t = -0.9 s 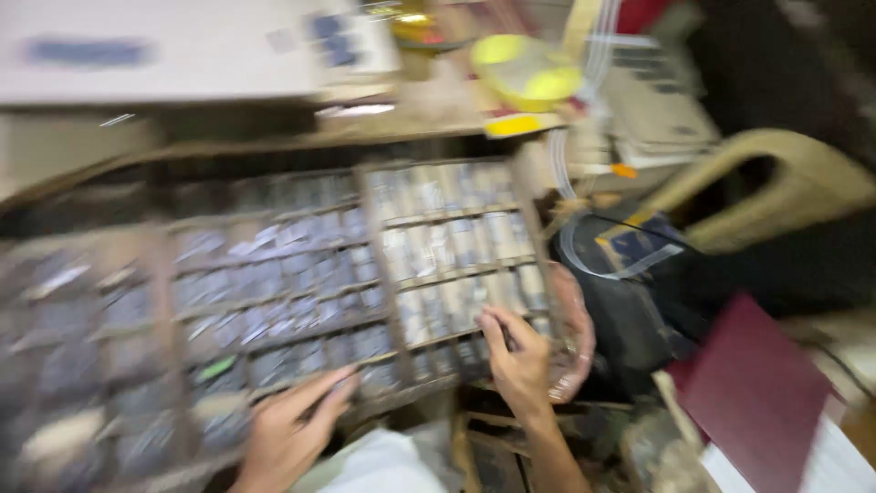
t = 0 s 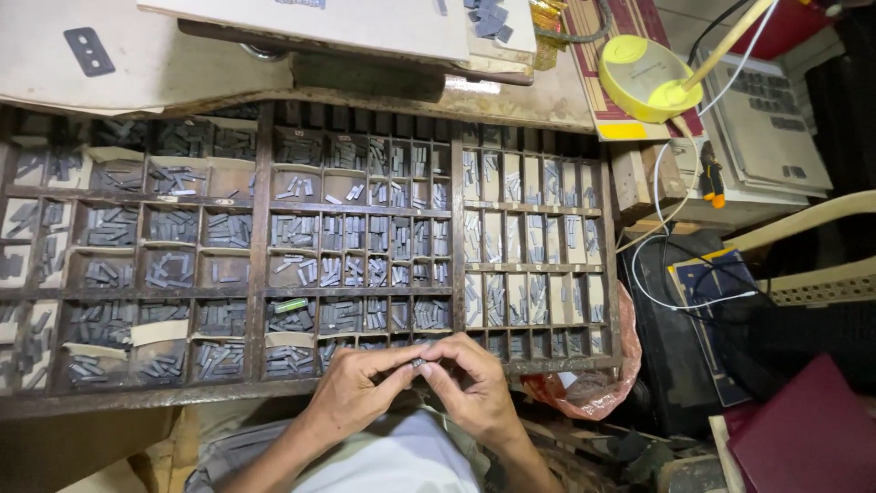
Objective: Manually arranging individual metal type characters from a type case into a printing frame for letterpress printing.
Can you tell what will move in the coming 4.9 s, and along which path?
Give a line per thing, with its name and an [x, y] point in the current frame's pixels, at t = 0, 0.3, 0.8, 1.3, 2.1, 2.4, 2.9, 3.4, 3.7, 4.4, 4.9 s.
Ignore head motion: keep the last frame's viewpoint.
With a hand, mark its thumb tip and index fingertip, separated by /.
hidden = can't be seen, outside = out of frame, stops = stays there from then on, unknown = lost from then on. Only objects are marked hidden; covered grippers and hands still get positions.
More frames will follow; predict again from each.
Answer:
small stack of metal type: [418, 364] [412, 352] [393, 348] [395, 349] [390, 340] [391, 339] [398, 338] stops
metal type piece: hidden hidden hidden [542, 194] [536, 275] [536, 277] [503, 247] [405, 341] hidden hidden hidden
left hand: [413, 369]/[427, 344] [405, 365]/[414, 348] [407, 356]/[413, 333] [406, 353]/[413, 334] [401, 346]/[403, 328] [399, 347]/[403, 327] [400, 343]/[408, 327] [400, 351]/[409, 325] stops
right hand: [425, 369]/[421, 356] [462, 349]/[459, 343] [547, 195]/[540, 195] [538, 204]/[541, 191] [526, 294]/[549, 271] [525, 295]/[549, 272] [504, 256]/[502, 245] [414, 353]/[405, 334] [403, 352]/[397, 339] [466, 284]/[480, 257] [470, 317]/[478, 301]

